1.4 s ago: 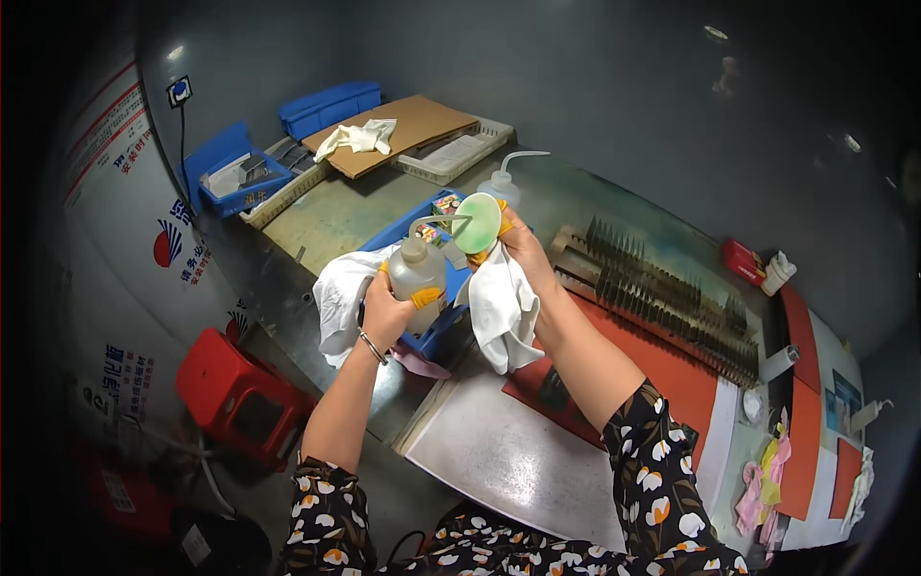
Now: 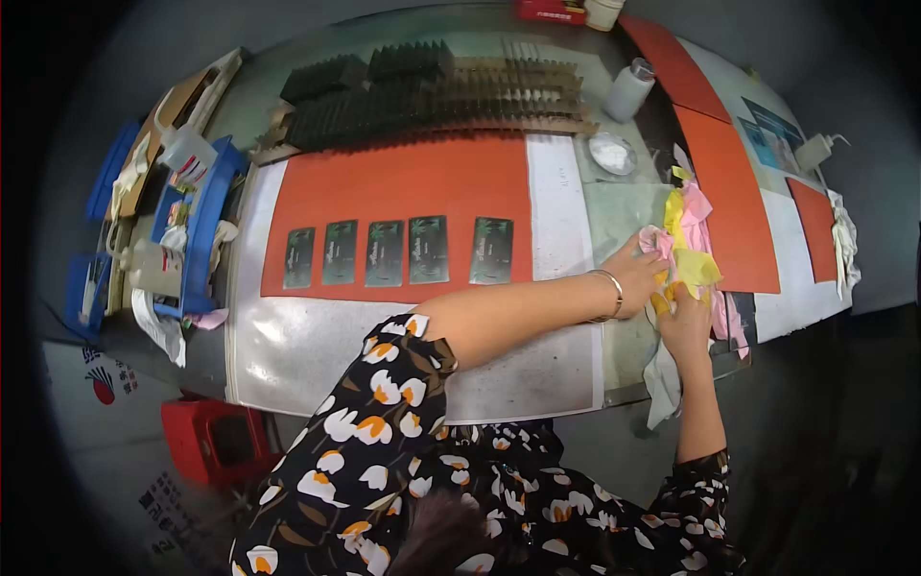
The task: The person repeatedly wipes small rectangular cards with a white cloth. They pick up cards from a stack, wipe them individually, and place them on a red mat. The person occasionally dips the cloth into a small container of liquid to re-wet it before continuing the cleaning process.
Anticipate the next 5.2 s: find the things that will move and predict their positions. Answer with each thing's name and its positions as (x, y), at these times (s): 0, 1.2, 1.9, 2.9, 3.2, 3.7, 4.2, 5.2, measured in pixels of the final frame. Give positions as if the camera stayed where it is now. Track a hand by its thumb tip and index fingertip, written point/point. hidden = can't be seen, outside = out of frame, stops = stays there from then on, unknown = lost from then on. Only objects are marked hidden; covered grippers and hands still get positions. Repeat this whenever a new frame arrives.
white cloth with round green pad: (663, 374) (481, 304) (401, 305) (583, 369) (580, 318) (622, 358) (615, 387) (604, 382)
dark palm-print card 4: (429, 249) (429, 249) (429, 249) (429, 249) (429, 249) (429, 249) (429, 249) (445, 296)
dark palm-print card 5: (492, 251) (492, 251) (492, 251) (492, 251) (492, 251) (487, 180) (522, 251) (521, 298)
pink rag with green stain: (658, 248) (671, 262) stops
red rubber mat: (400, 213) (400, 213) (400, 213) (404, 221) (401, 207) (400, 192) stops
left hand: (633, 295)/(656, 275) (316, 299)/(275, 243) (318, 299)/(277, 244) (310, 301)/(281, 244) (306, 278)/(273, 226) (492, 227)/(480, 152) (529, 283)/(524, 215) (451, 314)/(451, 231)
right hand: (654, 302)/(669, 297) (437, 247)/(450, 234) (345, 244)/(357, 229) (582, 287)/(556, 287) (588, 229)/(565, 231) (636, 280)/(622, 283) (651, 315)/(640, 313) (632, 318)/(628, 311)

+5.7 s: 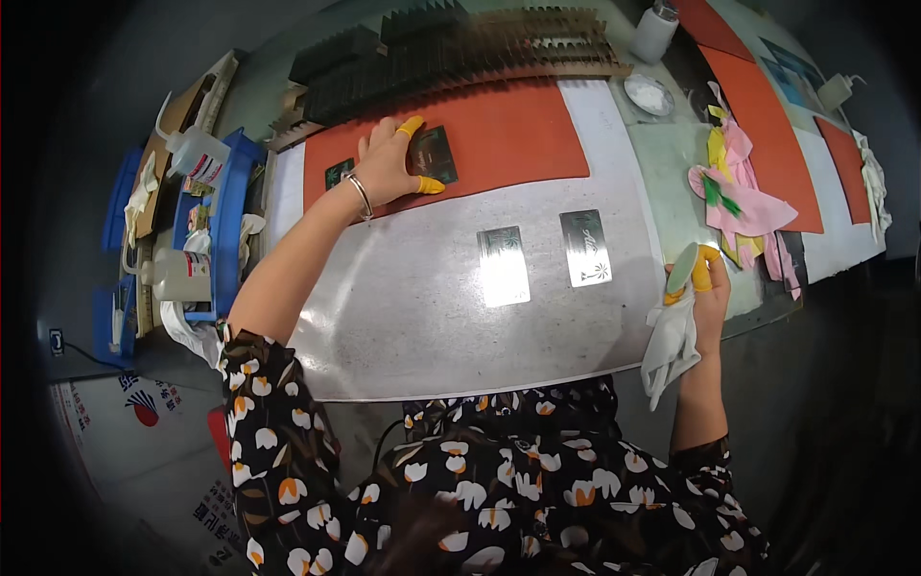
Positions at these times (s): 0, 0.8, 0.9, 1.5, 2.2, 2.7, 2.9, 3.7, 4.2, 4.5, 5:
translucent squeeze bottle with bent spout: (181, 274) (181, 274) (181, 274) (181, 274) (181, 274) (181, 274) (181, 274) (199, 258) (198, 269) (195, 261) (181, 274)
white cloth with round green pad: (672, 331) (675, 337) (674, 335) (680, 335) (683, 334) (686, 331) (653, 281) (215, 224) (202, 232) (241, 214) (740, 323)
dark palm-print card 1: (338, 176) (338, 176) (338, 176) (345, 182) (352, 188) (310, 279) (317, 301) stops
dark palm-print card 2: (384, 169) (384, 169) (384, 169) (387, 193) (372, 290) stops
dark palm-print card 3: (433, 156) (443, 260) (439, 262) stops
left hand: (436, 189)/(418, 121) (445, 294)/(437, 211) (439, 310)/(431, 227) (398, 219)/(383, 151) (363, 221)/(348, 148) (329, 306)/(304, 240) (325, 332)/(300, 276) (216, 262)/(193, 262) (213, 274)/(198, 272) (212, 274)/(190, 270) (284, 287)/(289, 306)
right hand: (695, 259)/(691, 249) (701, 264)/(696, 255) (701, 265)/(696, 255) (704, 260)/(699, 254) (711, 255)/(702, 252) (711, 240)/(703, 237) (647, 150)/(628, 158) (163, 184)/(154, 198) (149, 205)/(144, 218) (169, 172)/(160, 184) (748, 231)/(756, 230)

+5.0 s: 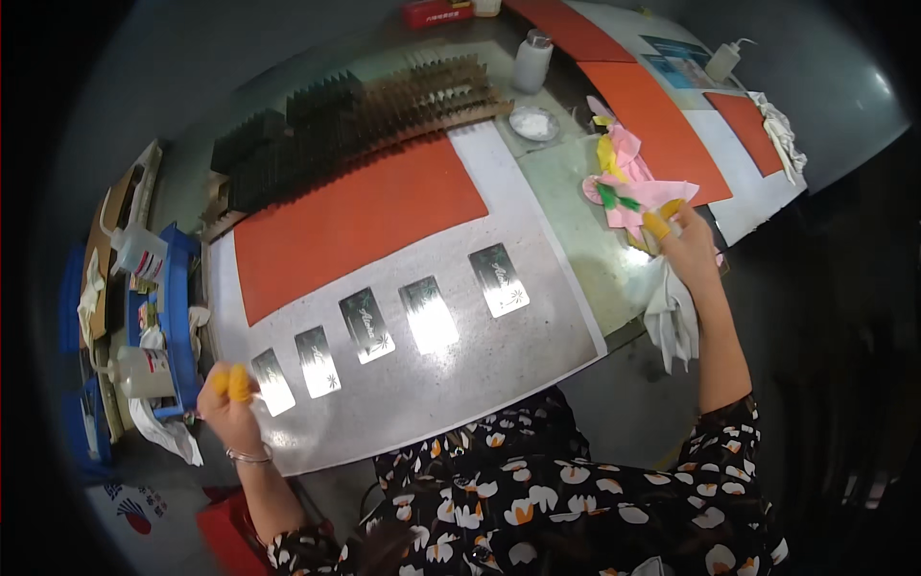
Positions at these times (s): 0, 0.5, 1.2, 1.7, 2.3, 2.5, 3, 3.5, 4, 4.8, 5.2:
white cloth with round green pad: (668, 302) (625, 319) (557, 336) (578, 377) (503, 368) (513, 393) (431, 335) (476, 406) (391, 380) (333, 377) (376, 442)
left hand: (239, 367)/(247, 386) (521, 390)/(507, 335) (521, 391)/(505, 340) (451, 408)/(436, 360) (461, 417)/(444, 368) (433, 418)/(414, 371) (412, 413)/(384, 367) (354, 435)/(328, 397) (372, 439)/(339, 400) (315, 439)/(295, 416) (277, 434)/(252, 413)
right hand: (651, 219)/(660, 216) (585, 257)/(594, 246) (499, 280)/(512, 267) (524, 331)/(533, 318) (440, 315)/(452, 300) (450, 348)/(462, 333) (365, 289)/(375, 274) (399, 368)/(410, 349) (325, 344)/(339, 327) (266, 347)/(273, 330) (298, 427)/(304, 410)

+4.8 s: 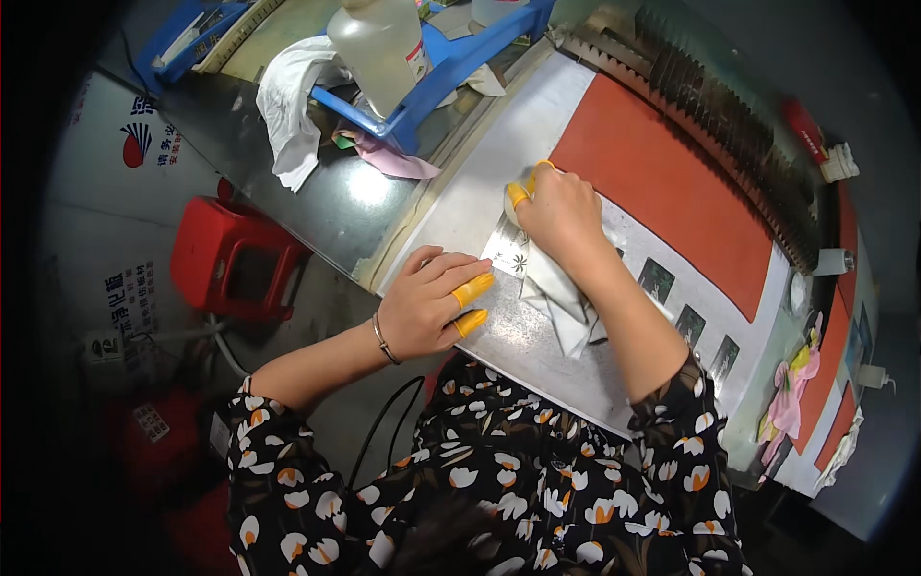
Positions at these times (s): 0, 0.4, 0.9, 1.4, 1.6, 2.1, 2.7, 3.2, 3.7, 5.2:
white cloth with round green pad: (553, 288) (532, 378) (698, 492) (693, 468) stops
dark palm-print card 3: (652, 296) (652, 296) (652, 296) (652, 296) (652, 296) (652, 296) (652, 296) (648, 330) (640, 299) (640, 299)
dark palm-print card 5: (722, 361) (722, 361) (722, 361) (713, 377) (719, 392) (722, 371) stops
left hand: (474, 316)/(487, 282) (456, 279)/(456, 235) (692, 409)/(733, 352) (696, 395)/(729, 351) (699, 408)/(729, 368) (653, 373)/(693, 305) (644, 369)/(701, 307) (622, 352)/(675, 307) (538, 304)/(602, 231) (494, 286)/(543, 237)
right hand: (521, 193)/(540, 188) (474, 291)/(493, 282) (728, 455)/(721, 455) (734, 441)/(731, 436) (734, 439)/(731, 437) (730, 437)/(731, 432) (731, 438)/(731, 432) (732, 439)/(732, 433) (731, 440)/(732, 434) (740, 439)/(736, 435)

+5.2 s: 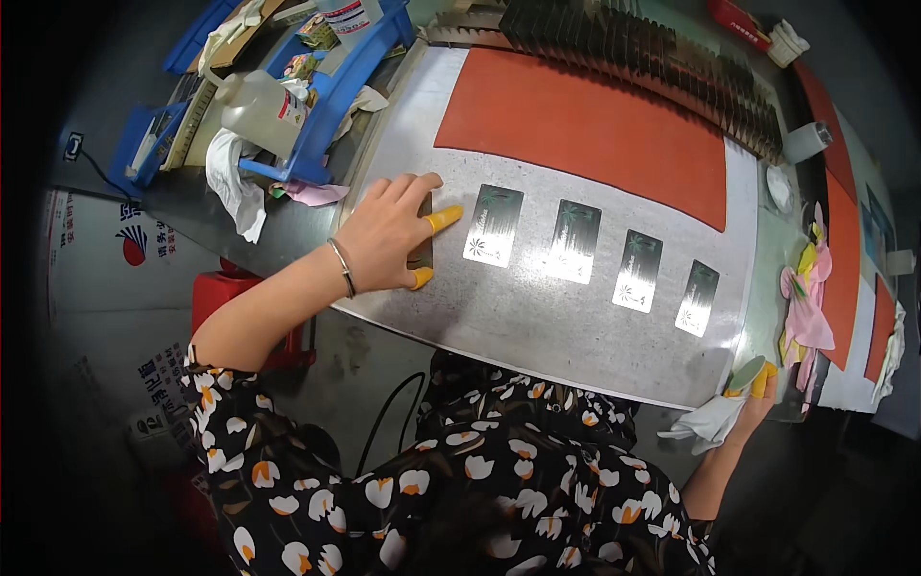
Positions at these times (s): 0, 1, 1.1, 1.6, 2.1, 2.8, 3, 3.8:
white cloth with round green pad: (712, 415) (710, 355) (706, 340) (674, 409) (654, 325) (611, 291) (602, 317) (548, 283)
dark palm-print card 1: (422, 238) (437, 209) stops
left hand: (419, 269)/(448, 211) (633, 385)/(669, 344) (634, 383)/(666, 341) (582, 372)/(619, 324) (582, 370)/(609, 319) (531, 347)/(546, 293) (533, 349)/(543, 298) (475, 329)/(475, 275)
right hand: (759, 370)/(754, 366) (705, 267)/(716, 264) (701, 256)/(713, 254) (673, 343)/(686, 338) (640, 237)/(653, 231) (586, 197)/(598, 189) (576, 233)/(590, 222) (501, 195)/(522, 192)

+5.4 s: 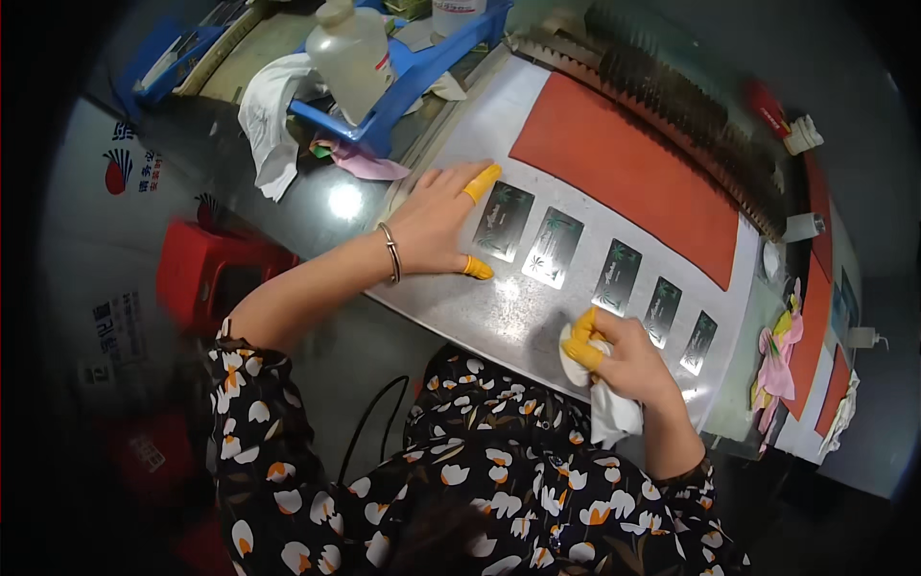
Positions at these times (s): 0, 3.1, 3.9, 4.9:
white cloth with round green pad: (606, 400) (704, 434) (698, 433) (705, 434)
dark palm-print card 5: (698, 341) (698, 341) (677, 356) (744, 132)
left hand: (482, 270)/(496, 171) (730, 134)/(741, 104) (661, 387)/(699, 328) (736, 143)/(741, 118)
right hand: (564, 348)/(573, 340) (733, 396)/(730, 396) stops

